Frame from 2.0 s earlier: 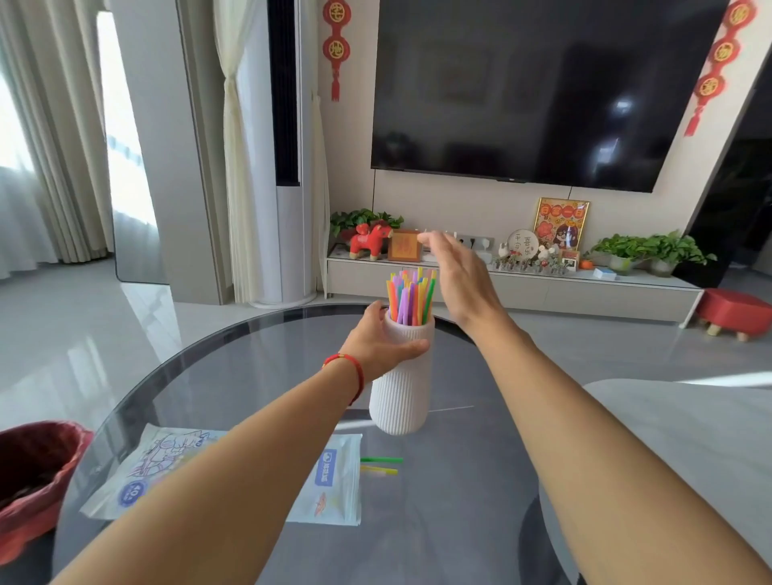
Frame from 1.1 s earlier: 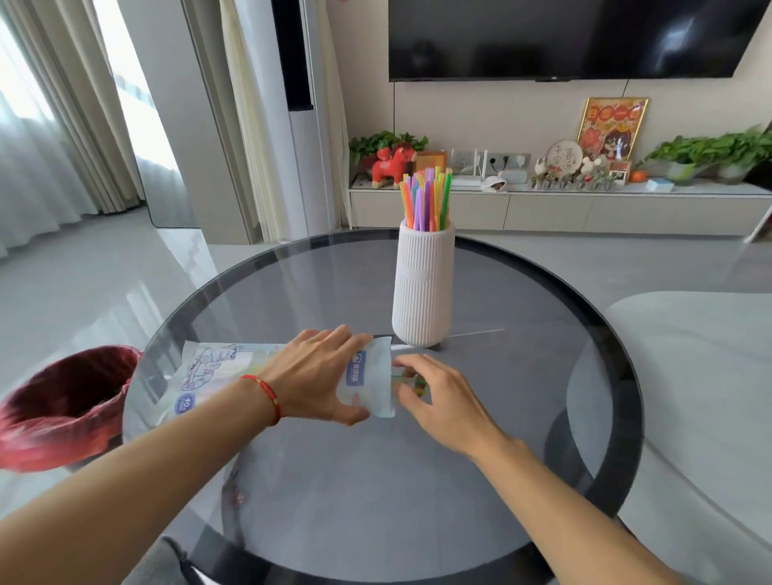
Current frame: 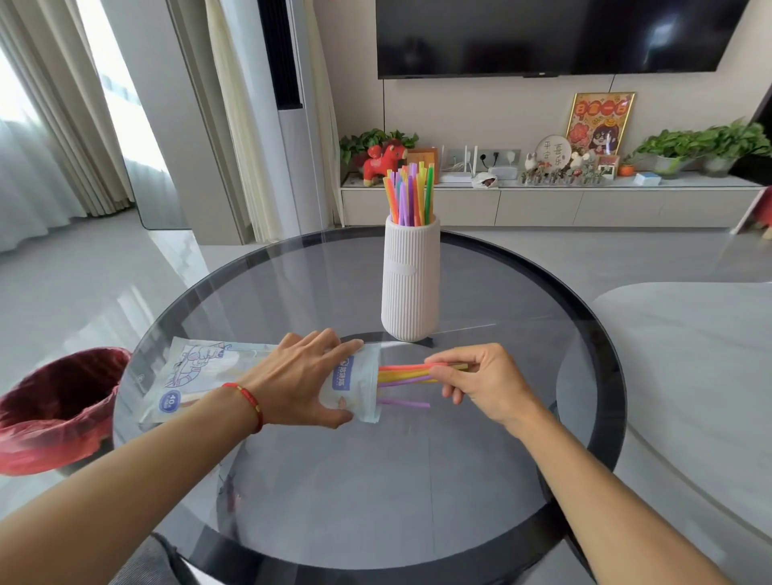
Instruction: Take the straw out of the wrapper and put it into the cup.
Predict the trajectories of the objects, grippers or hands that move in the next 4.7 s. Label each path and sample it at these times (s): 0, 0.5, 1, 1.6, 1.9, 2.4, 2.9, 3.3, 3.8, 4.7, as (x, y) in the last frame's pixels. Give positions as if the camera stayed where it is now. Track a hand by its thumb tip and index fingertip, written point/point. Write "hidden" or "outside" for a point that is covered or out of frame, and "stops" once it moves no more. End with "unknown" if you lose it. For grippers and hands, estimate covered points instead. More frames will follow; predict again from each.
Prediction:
light blue plastic straw wrapper: (256, 372) (253, 356) (251, 370) stops
bunch of straws with green, yellow and orange: (408, 373) (474, 368) (485, 357) (503, 282) (486, 331) (561, 171) (499, 122) (438, 177) (431, 194) hidden
left hand: (355, 412)/(362, 340) (341, 416)/(359, 334) (484, 371)/(468, 329) (511, 360)/(495, 359) (443, 360)/(432, 319) (444, 222)/(378, 178) (427, 170)/(422, 186) (423, 192)/(426, 190) (436, 216)/(415, 186) (355, 435)/(368, 333)
right hand: (430, 372)/(427, 365) (557, 377)/(550, 367) (572, 366)/(558, 351) (468, 240)/(492, 304) (449, 286)/(472, 334) (538, 130)/(548, 177) (490, 75)/(485, 112) (419, 152)/(412, 180) (427, 153)/(411, 142) (410, 399)/(407, 376)

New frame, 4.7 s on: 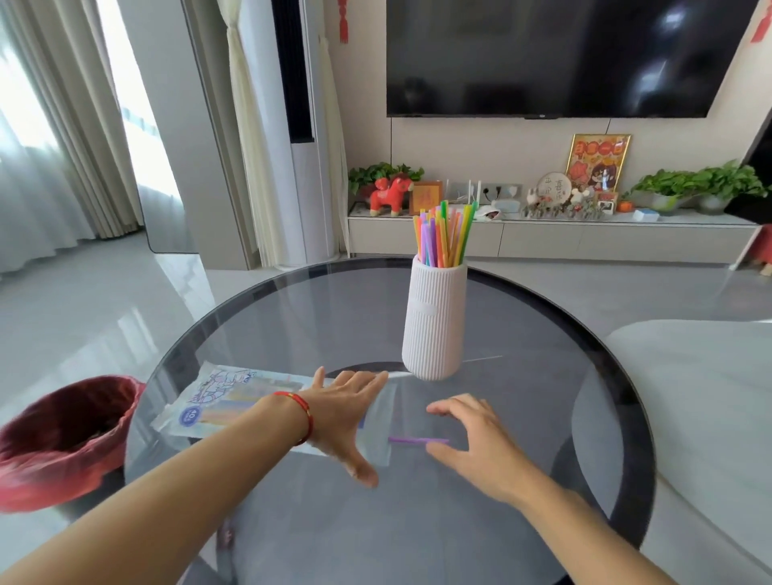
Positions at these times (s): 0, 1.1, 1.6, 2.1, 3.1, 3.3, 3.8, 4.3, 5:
light blue plastic straw wrapper: (268, 400) (293, 425) (278, 424) (271, 410) (272, 430) stops
bunch of straws with blue, yellow and pink: hidden hidden (431, 425) (486, 405) (525, 357) (505, 362) (526, 382) (594, 171) (463, 215)
left hand: (374, 481)/(385, 370) (387, 453)/(396, 384) (378, 447)/(388, 377) (359, 456)/(380, 377) (534, 389)/(528, 404) (516, 447)/(508, 436) (453, 282)/(401, 247) (458, 229)/(447, 217) (458, 233)/(455, 230)
right hand: (429, 443)/(426, 417) (427, 427)/(418, 431) (440, 423)/(428, 416) (536, 395)/(532, 392) (486, 345)/(482, 338) (477, 318)/(466, 359) (492, 325)/(508, 378) (604, 123)/(575, 157) (449, 183)/(431, 211)

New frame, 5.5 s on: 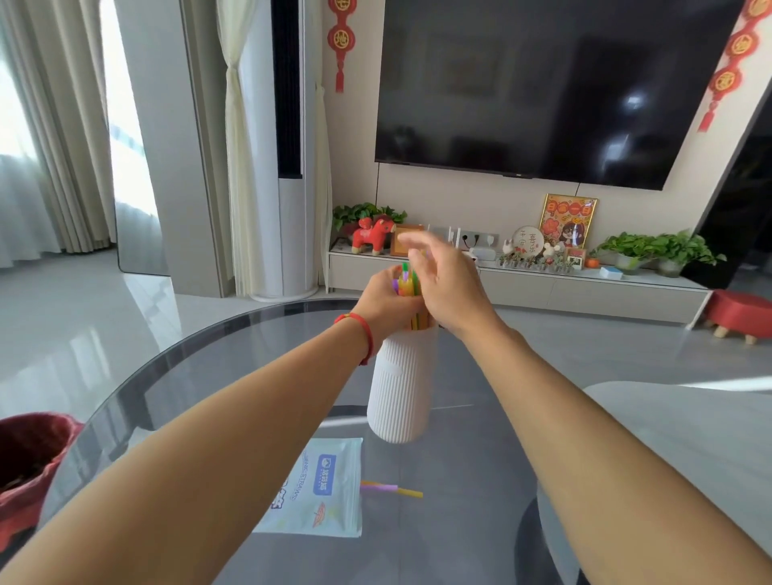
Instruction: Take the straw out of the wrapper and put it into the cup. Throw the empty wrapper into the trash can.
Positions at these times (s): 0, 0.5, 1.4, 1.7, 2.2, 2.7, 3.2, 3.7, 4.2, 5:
light blue plastic straw wrapper: (302, 489) (302, 489) (265, 413) (274, 378) (232, 422) (221, 452) stops
pair of purple and yellow straws: (384, 489) (384, 489) (237, 428) (266, 384) (385, 462) (480, 462) (485, 402) (511, 255) (432, 268) hidden
left hand: (432, 305)/(426, 291) (384, 374)/(366, 316) (330, 498)/(382, 430) (318, 460)/(392, 409) (287, 480)/(335, 403) (362, 483)/(383, 396) (439, 421)/(419, 432) (412, 330)/(395, 299) (423, 330)/(386, 274) (410, 333)/(379, 267)
right hand: (416, 250)/(404, 228) (475, 291)/(462, 283) (381, 486)/(372, 464) (371, 488)/(370, 458) (425, 481)/(410, 477) (541, 490)/(527, 487) (463, 416)/(449, 400) (472, 271)/(467, 283) (410, 270)/(437, 233) (416, 267)/(414, 237)

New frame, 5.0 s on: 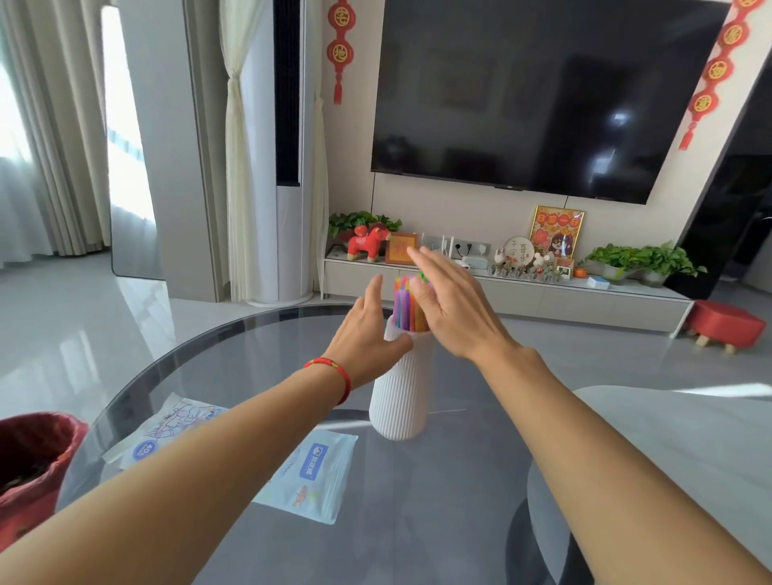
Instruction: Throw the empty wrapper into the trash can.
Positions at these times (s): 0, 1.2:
light blue plastic straw wrapper: (275, 470) outside
left hand: (410, 337)/(381, 275) outside
right hand: (417, 276)/(415, 248) (91, 463)/(82, 474)

